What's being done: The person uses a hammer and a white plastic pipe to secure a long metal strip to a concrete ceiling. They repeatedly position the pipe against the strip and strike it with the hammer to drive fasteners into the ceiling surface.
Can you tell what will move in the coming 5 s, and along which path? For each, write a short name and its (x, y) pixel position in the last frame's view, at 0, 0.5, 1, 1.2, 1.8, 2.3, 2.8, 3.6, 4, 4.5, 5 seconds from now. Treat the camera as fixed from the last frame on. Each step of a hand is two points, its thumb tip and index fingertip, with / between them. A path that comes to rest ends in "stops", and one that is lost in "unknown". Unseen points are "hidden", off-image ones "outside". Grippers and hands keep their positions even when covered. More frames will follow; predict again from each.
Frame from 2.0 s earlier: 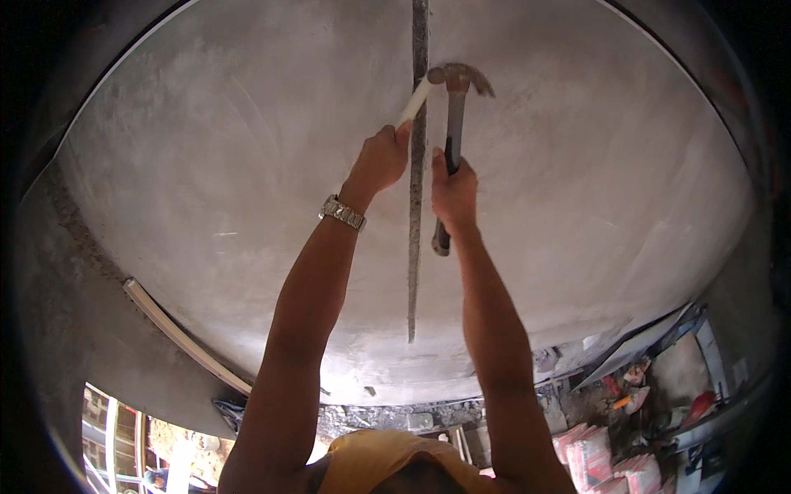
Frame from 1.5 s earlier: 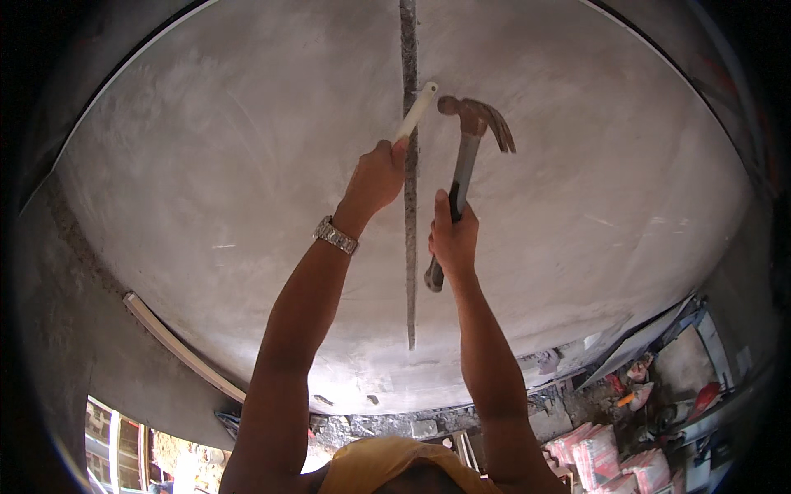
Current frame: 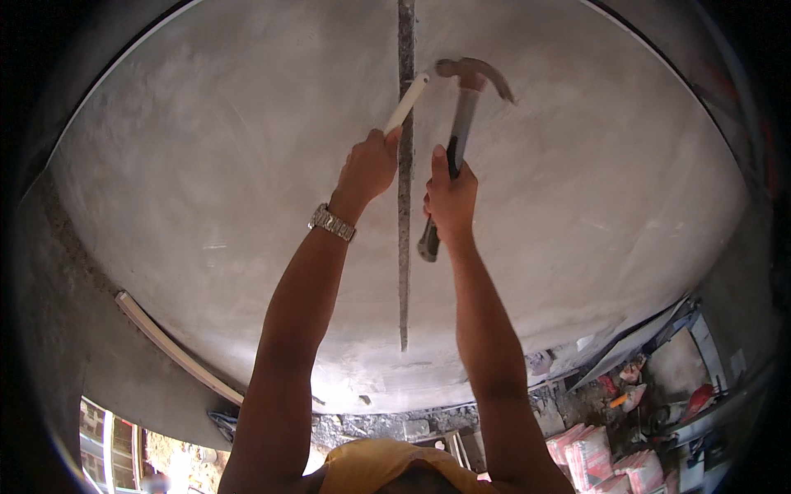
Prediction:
claw hammer with grey and black handle: (459, 138) (457, 144) (451, 151) (441, 142) (477, 148) (443, 123) (444, 131) (446, 199) (480, 211) (448, 149) (477, 126)
short white plastic pipe: (404, 107) (411, 108) (402, 100) (399, 100) (394, 90) (388, 89) (394, 92) (371, 81) (400, 100) stops
left hand: (400, 131)/(385, 147) (402, 129)/(388, 148) (389, 124)/(384, 149) (389, 121)/(391, 153) (379, 102)/(362, 136) (372, 99)/(358, 134) (380, 98)/(363, 131) (357, 101)/(351, 136) (390, 126)/(370, 137) (391, 124)/(373, 139) (397, 119)/(382, 142)
right hand: (440, 150)/(434, 174) (443, 151)/(442, 179) (436, 156)/(426, 187) (428, 147)/(427, 177) (468, 160)/(456, 188) (429, 120)/(430, 149) (436, 124)/(433, 153) (429, 202)/(425, 230) (460, 218)/(457, 246) (439, 152)/(434, 179) (448, 142)/(443, 168)

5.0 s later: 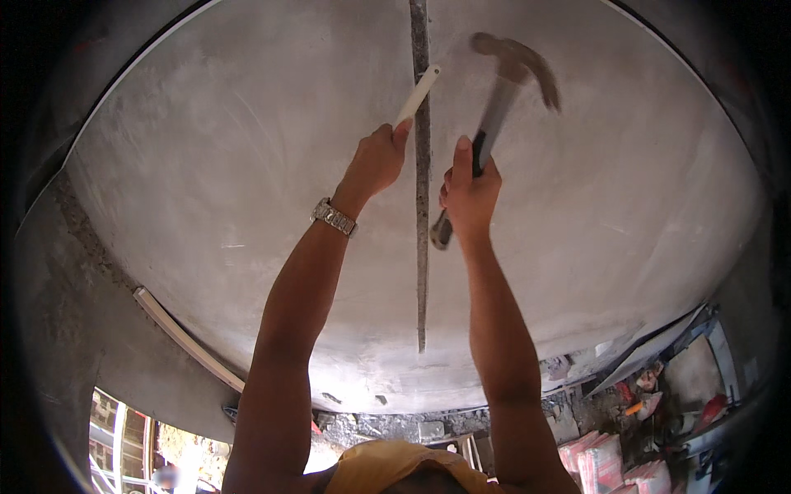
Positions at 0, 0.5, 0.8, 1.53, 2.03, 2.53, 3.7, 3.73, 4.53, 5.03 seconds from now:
claw hammer with grey and black handle: (489, 126) (451, 134) (489, 135) (530, 145) (490, 137) (475, 137) (473, 130) (496, 129) (469, 118) (461, 110)
short white plastic pipe: (415, 100) (402, 97) (393, 77) (408, 101) (420, 100) (408, 92) (413, 91) (420, 90) (419, 87) (400, 76)
left hand: (409, 120)/(395, 143) (392, 118)/(385, 149) (383, 99)/(373, 136) (396, 122)/(376, 138) (410, 122)/(393, 140) (401, 95)/(402, 131) (411, 114)/(393, 132) (413, 113)/(395, 131) (412, 103)/(403, 134) (390, 83)/(377, 120)
right hand: (461, 143)/(456, 169) (438, 136)/(442, 162) (461, 140)/(455, 170) (476, 163)/(467, 190) (456, 151)/(448, 164) (461, 144)/(465, 172) (458, 139)/(449, 163) (464, 139)/(452, 163) (450, 121)/(460, 151) (445, 121)/(452, 151)

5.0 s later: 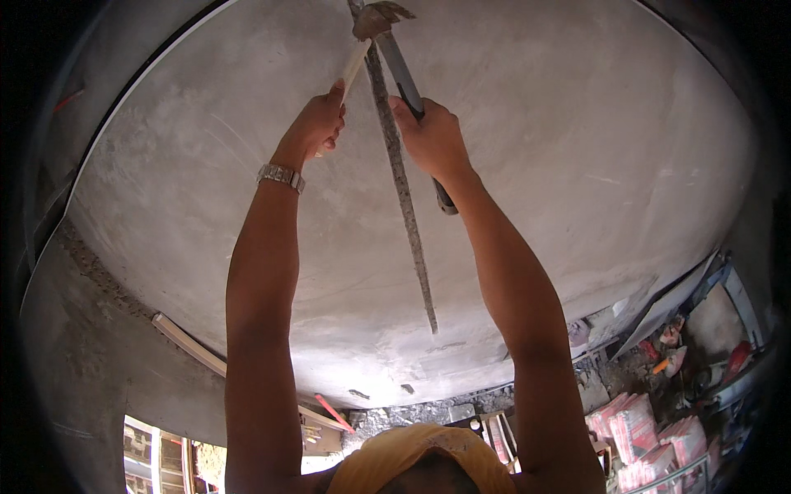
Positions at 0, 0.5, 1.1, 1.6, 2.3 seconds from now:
claw hammer with grey and black handle: (408, 89) (441, 74) (421, 94) (444, 113) (511, 365)
short white plastic pipe: (350, 72) (363, 76) (365, 74) (364, 79) (387, 295)
left hand: (343, 80)/(338, 115) (354, 92)/(344, 117) (358, 89)/(355, 124) (354, 93)/(356, 128) (375, 316)/(380, 305)
right hand: (394, 103)/(409, 129) (415, 85)/(416, 110) (404, 101)/(417, 124) (423, 109)/(411, 142) (499, 375)/(505, 387)

